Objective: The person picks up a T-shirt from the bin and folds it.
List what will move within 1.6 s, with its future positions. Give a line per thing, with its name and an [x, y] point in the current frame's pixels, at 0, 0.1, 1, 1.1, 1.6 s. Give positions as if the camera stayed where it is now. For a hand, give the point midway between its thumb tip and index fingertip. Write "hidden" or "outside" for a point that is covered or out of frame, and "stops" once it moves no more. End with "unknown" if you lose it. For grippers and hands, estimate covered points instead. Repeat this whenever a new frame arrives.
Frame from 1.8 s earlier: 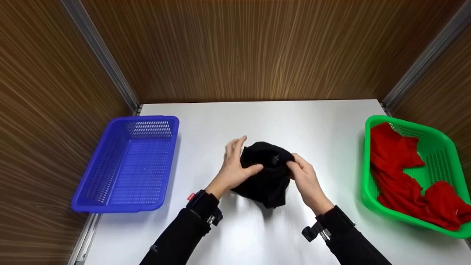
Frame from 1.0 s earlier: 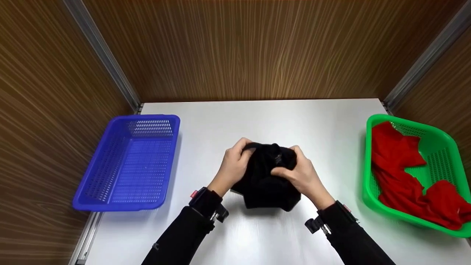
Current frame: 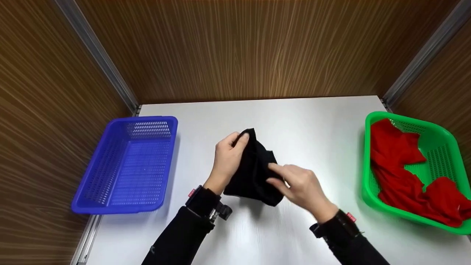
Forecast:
black T-shirt: [252, 171] [251, 171] [258, 154] [259, 153] hidden
left hand: [248, 139] [247, 138] [224, 119] [229, 121] unknown
right hand: [276, 167] [268, 175] [329, 143] [332, 137] unknown

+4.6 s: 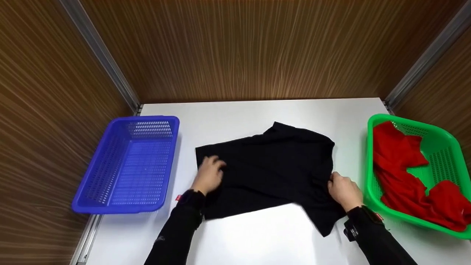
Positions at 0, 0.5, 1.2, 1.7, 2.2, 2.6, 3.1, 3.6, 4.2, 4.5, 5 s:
black T-shirt: [271, 173] [264, 164] [279, 156] [269, 150] [268, 150] [269, 153] [267, 152] [266, 152] [264, 157] [265, 160] [266, 161]
left hand: [227, 164] [220, 165] [236, 178] [214, 162] [222, 159] [217, 163] [208, 162] [206, 159] [199, 187] [199, 187] [202, 191]
right hand: [335, 180] [302, 187] [312, 175] [298, 184] [295, 196] [314, 190] [326, 190] [320, 209] [335, 192] [331, 189] [340, 183]

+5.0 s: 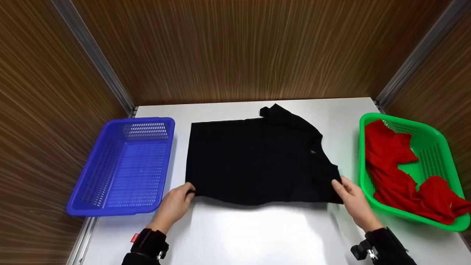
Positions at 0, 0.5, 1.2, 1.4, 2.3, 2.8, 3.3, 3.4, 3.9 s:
black T-shirt: [261, 160] [265, 168] [263, 166] [263, 165] [263, 175] [262, 181] [261, 187] [260, 187] [262, 191]
left hand: [198, 191] [197, 180] [195, 172] [194, 173] [216, 181] [214, 185] [212, 181] [212, 182] [212, 186]
right hand: [334, 180] [332, 168] [321, 142] [321, 140] [307, 170] [308, 175] [307, 169] [307, 171] [311, 160]

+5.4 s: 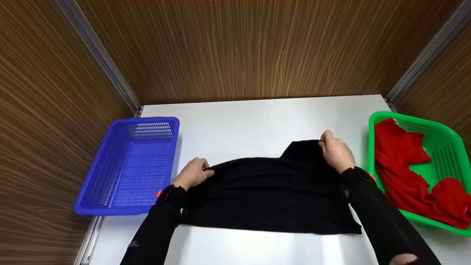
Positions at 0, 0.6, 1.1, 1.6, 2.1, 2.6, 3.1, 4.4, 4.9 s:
black T-shirt: [271, 193] [269, 180] [265, 181] [266, 189] [266, 189] [266, 182] [257, 181] [257, 150] [254, 152]
left hand: [213, 169] [203, 141] [200, 153] [202, 161] [217, 172] [230, 187] [247, 203] [253, 195] [251, 191]
right hand: [325, 141] [330, 114] [321, 143] [324, 187] [321, 204] [318, 180] [277, 174] [277, 196] [273, 202]

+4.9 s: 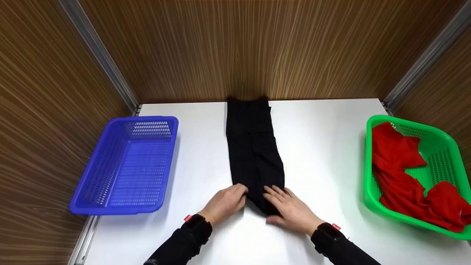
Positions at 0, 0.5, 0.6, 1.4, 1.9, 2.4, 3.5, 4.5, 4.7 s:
black T-shirt: [253, 153] [253, 152] [253, 152] [258, 175] [258, 172] [257, 171] [256, 171] [259, 190] [259, 189]
left hand: [249, 192] [248, 196] [246, 195] [247, 187] [244, 165] [238, 165] [237, 207] [235, 165] [236, 161]
right hand: [270, 203] [283, 196] [286, 196] [284, 186] [280, 164] [281, 164] [289, 204] [288, 164] [286, 161]

